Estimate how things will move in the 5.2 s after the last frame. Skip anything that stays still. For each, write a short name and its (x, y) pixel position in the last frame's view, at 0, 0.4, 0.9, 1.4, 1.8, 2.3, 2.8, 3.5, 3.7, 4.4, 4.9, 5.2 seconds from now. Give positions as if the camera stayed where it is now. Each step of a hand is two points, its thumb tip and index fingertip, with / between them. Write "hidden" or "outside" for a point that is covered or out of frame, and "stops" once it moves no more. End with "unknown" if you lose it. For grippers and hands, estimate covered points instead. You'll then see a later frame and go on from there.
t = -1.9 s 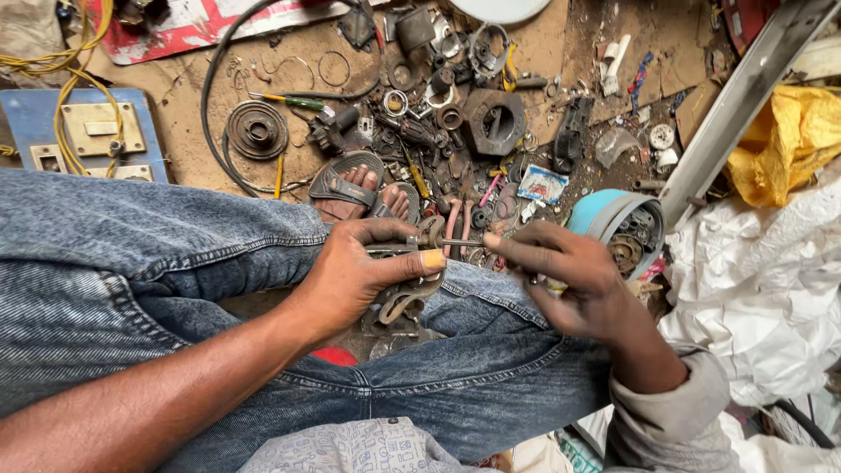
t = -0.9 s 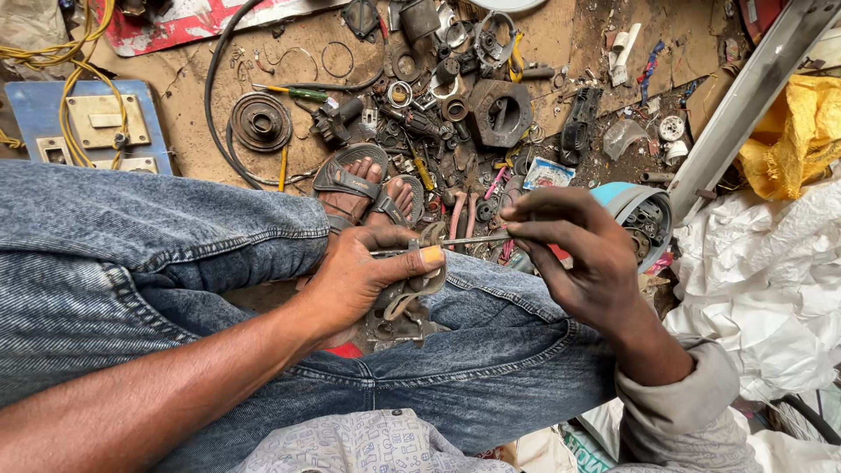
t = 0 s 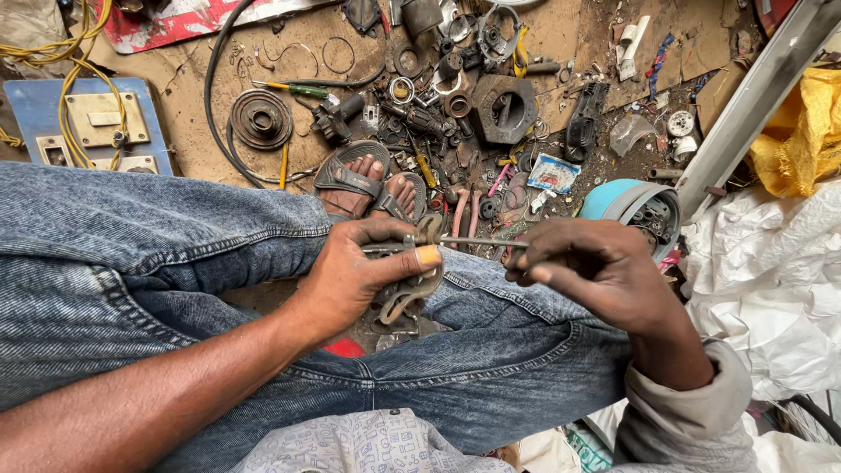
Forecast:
dark cast metal housing: (394, 282) (395, 295) (395, 294) (394, 287) (396, 294) (394, 286) (395, 285) (392, 288) (395, 283) (412, 241) (431, 244) (424, 268)
metal hex key: (484, 242) (485, 242) (483, 241) (486, 233) (482, 242) (472, 252) (467, 235) hidden hidden hidden hidden hidden
curved slotted metal bracket: (422, 277) (426, 285) (425, 285) (423, 281) (429, 285) (429, 281) (431, 271) (428, 266) (425, 256) hidden hidden hidden
left hand: (428, 257)/(428, 254) (431, 272)/(434, 260) (430, 273)/(431, 254) (429, 267)/(429, 252) (433, 272)/(432, 252) (412, 230)/(425, 261) (385, 213)/(420, 240) (406, 226)/(421, 242) (398, 221)/(422, 229) (359, 193)/(418, 185) (426, 250)/(411, 203) (421, 237)/(412, 221)
right hand: (536, 267)/(526, 255) (534, 239)/(524, 227) (526, 248)/(540, 212) (533, 266)/(533, 250) (530, 242)/(523, 230) (493, 262)/(484, 240) (496, 230)/(489, 228) (503, 226)/(483, 195) (512, 204)/(488, 169) (435, 318)/(442, 238) (460, 279)/(453, 234) (461, 279)/(450, 246)

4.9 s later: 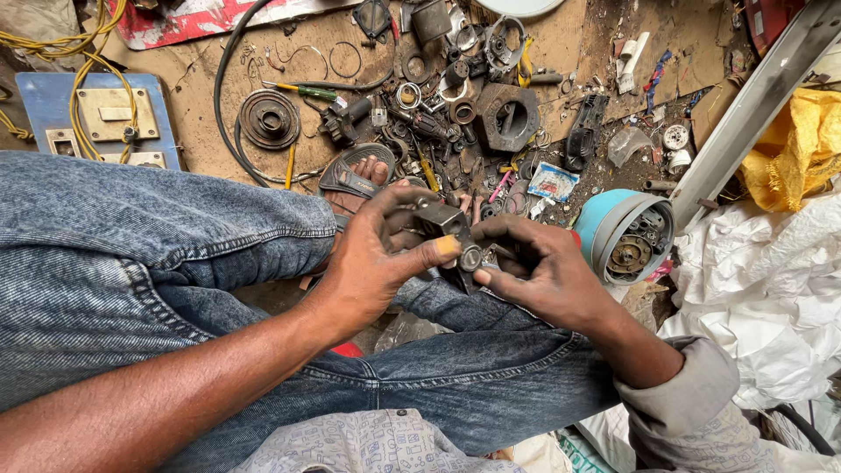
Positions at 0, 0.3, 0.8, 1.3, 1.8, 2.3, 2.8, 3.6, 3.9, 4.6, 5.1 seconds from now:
dark cast metal housing: (449, 244) (441, 268) (445, 278) (451, 280) (458, 260) (458, 264) (456, 263) (469, 265) (465, 259) (454, 260) (452, 259)
left hand: (446, 250)/(432, 203) (442, 236)/(432, 220) (448, 238)/(456, 226) (448, 250)/(448, 231) (465, 301)/(461, 245) (465, 305)/(456, 260) (462, 298)/(455, 244) (460, 314)/(470, 240) (464, 305)/(473, 242) (464, 285)/(468, 247) (457, 272)/(459, 214)
right hand: (476, 282)/(471, 236) (477, 281)/(467, 248) (487, 275)/(474, 247) (483, 275)/(479, 254) (488, 284)/(494, 244) (499, 274)/(493, 245) (497, 277)/(486, 238) (495, 265)/(481, 236) (494, 271)/(488, 238) (494, 285)/(494, 249) (489, 290)/(489, 249)

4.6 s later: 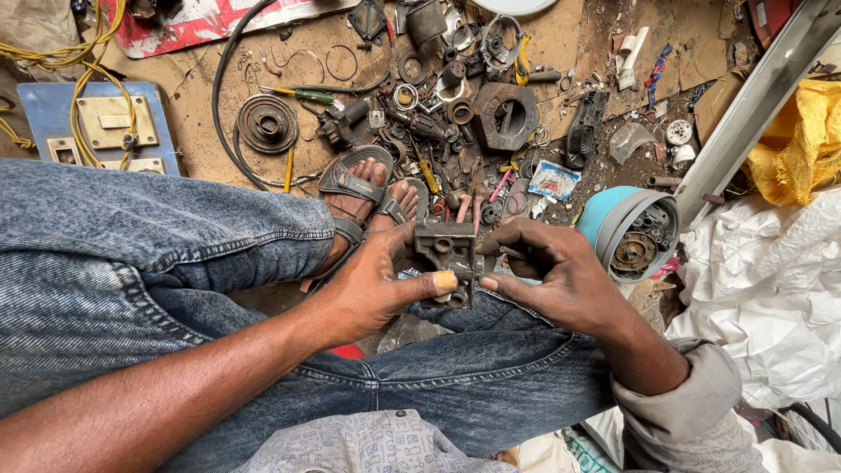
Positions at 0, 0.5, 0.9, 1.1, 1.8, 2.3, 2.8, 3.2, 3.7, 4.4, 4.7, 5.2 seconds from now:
dark cast metal housing: (445, 261) (444, 261) (442, 272) (432, 276) (586, 127) (568, 100) (558, 96) (556, 98) (574, 110) (502, 274) (472, 284) (466, 285)
left hand: (455, 285)/(460, 247) (449, 273)/(450, 215) (436, 257)/(440, 209) (415, 234)/(436, 221) (411, 222)/(414, 207) (411, 223)/(403, 200) (408, 226)/(397, 195) (409, 225)/(397, 193) (415, 224)/(401, 190) (464, 317)/(467, 256) (455, 319)/(448, 272) (449, 299)/(451, 274)
right hand: (486, 284)/(485, 249) (482, 290)/(480, 248) (468, 298)/(469, 255) (444, 322)/(450, 246) (589, 160)/(609, 102) (573, 123)/(557, 83) (568, 118)/(550, 79) (563, 121)/(549, 82) (561, 136)/(575, 82) (483, 326)/(532, 223) (455, 328)/(499, 234) (487, 302)/(507, 249)

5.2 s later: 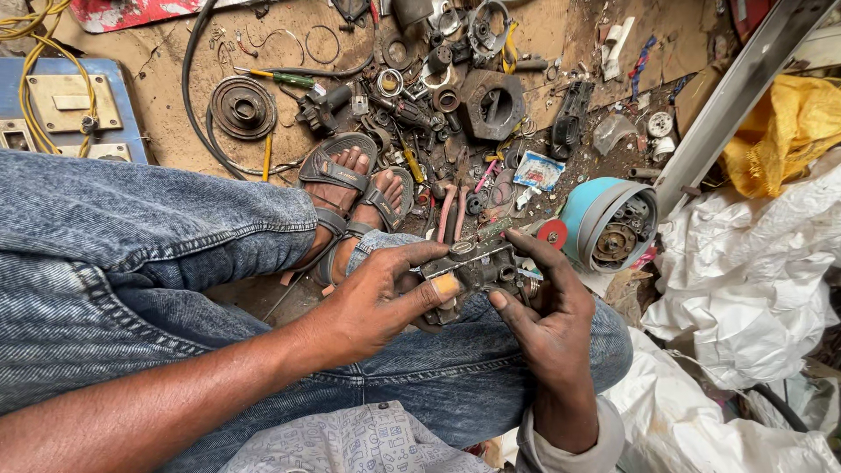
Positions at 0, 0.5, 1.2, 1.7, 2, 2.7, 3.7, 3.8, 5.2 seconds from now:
dark cast metal housing: (470, 273) (469, 273) (469, 272) (466, 273) (458, 277) (455, 270) (445, 283) (451, 291) (410, 276)
left hand: (454, 288)/(454, 261) (444, 258)/(463, 279) (427, 245)/(463, 242) (432, 252)/(460, 241) (447, 268)/(451, 284) (424, 250)/(421, 303) (450, 320)/(456, 263) (447, 327)/(459, 272) (430, 297)/(425, 270)
right hand: (491, 292)/(515, 237) (483, 298)/(513, 240) (489, 303)/(519, 257) (485, 307)/(516, 263) (479, 305)/(498, 270) (491, 289)/(513, 255) (475, 305)/(500, 247) (470, 309)/(487, 259) (477, 297)/(479, 266)

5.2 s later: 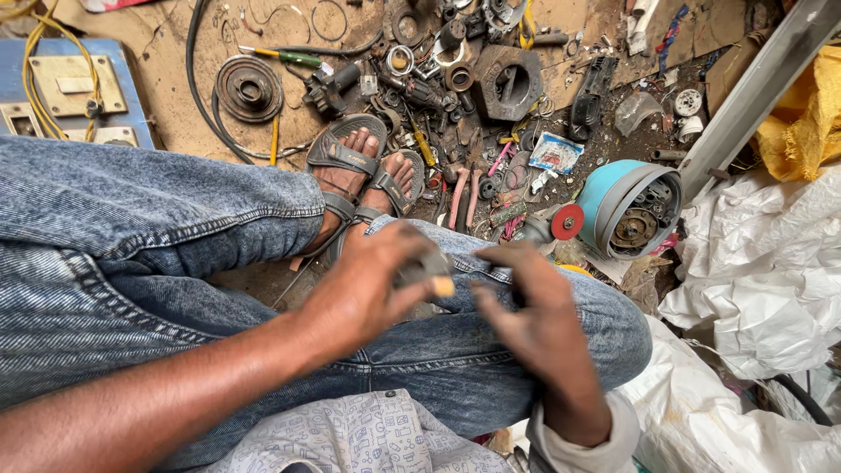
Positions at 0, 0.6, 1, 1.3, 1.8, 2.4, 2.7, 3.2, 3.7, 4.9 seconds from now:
dark cast metal housing: (420, 269) (408, 223) (391, 211) (396, 205) (404, 206) (398, 213) (394, 207) (398, 214) (388, 197) (408, 211)
left hand: (440, 291)/(436, 263) (413, 191)/(398, 191) (394, 178)/(385, 189) (393, 172)/(391, 178) (407, 175)/(405, 168) (402, 175)/(398, 183) (388, 162)/(390, 189) (399, 164)/(407, 182) (387, 143)/(399, 172) (412, 158)/(415, 140)
right hand: (489, 291)/(491, 259) (522, 158)/(523, 144) (446, 107)/(448, 96) (418, 119)/(419, 95) (489, 193)/(491, 185) (481, 104)/(478, 94) (471, 134)/(470, 127) (485, 191)/(482, 182) (553, 113)/(554, 106) (537, 112)/(545, 102)

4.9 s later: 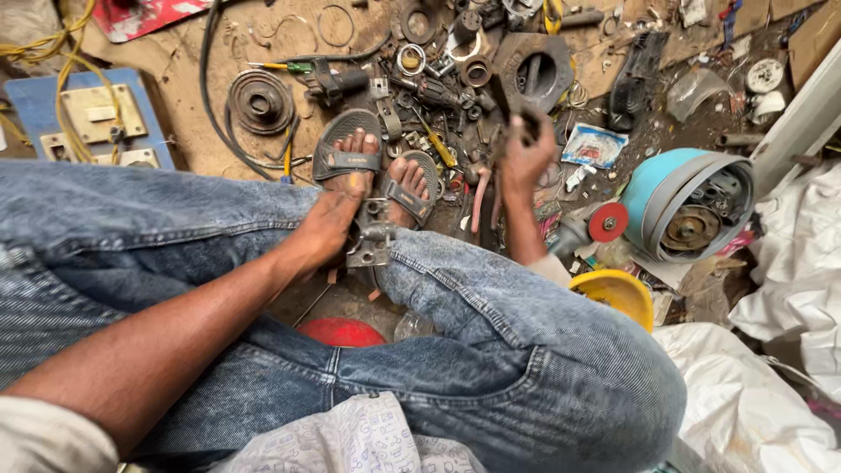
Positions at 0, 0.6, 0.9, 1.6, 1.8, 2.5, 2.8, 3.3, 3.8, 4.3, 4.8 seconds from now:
dark cast metal housing: (371, 234) (441, 280) (412, 268) (411, 271) (409, 275) (414, 287) (415, 286) (407, 253) (631, 228) (547, 126) (580, 97)
left hand: (364, 179)/(376, 160) (420, 202)/(444, 246) (395, 200)/(414, 242) (397, 205)/(419, 232) (409, 200)/(439, 242) (425, 221)/(453, 263) (431, 222)/(452, 265) (383, 191)/(422, 211) (401, 208)/(433, 228) (393, 183)/(397, 190) (398, 182)/(402, 199)
right hand: (516, 118)/(524, 106) (624, 306)/(640, 287) (424, 303)/(440, 260) (423, 292)/(448, 266) (411, 291)/(439, 267) (402, 304)/(424, 274) (406, 298)/(425, 269) (393, 303)/(439, 218) (665, 234)/(675, 212) (545, 119)/(558, 103) (592, 61)/(596, 62)

